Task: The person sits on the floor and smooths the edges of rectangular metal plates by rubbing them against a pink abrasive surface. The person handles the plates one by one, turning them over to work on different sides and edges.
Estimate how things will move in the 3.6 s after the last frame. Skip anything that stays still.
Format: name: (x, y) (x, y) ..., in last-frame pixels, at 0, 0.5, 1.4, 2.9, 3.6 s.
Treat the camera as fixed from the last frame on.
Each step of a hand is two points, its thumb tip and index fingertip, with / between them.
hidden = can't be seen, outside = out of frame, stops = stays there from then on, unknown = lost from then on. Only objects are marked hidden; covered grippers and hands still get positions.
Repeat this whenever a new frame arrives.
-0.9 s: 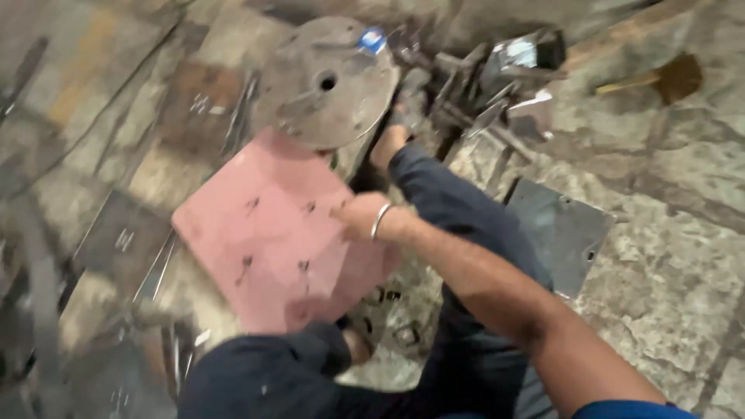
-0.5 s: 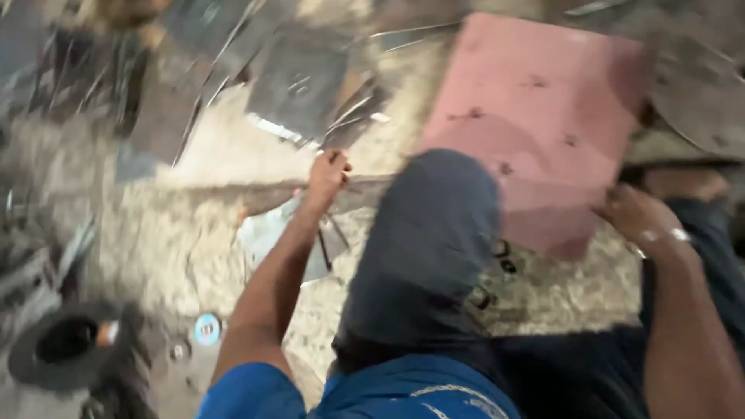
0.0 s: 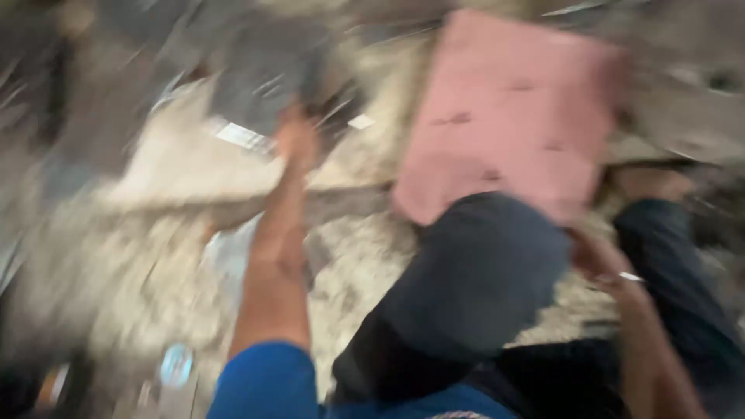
dark gray square metal plate with holes: (268, 84) (268, 84) (293, 95) (618, 50) (541, 128)
left hand: (301, 134)/(290, 122) (307, 129)/(296, 110) (309, 131)/(299, 103) (556, 102)/(549, 112) (474, 152)/(478, 153)
right hand: (564, 237)/(552, 234) (518, 255)/(526, 236) (529, 237)/(562, 193) (604, 142)/(621, 139) (591, 165)/(577, 165)

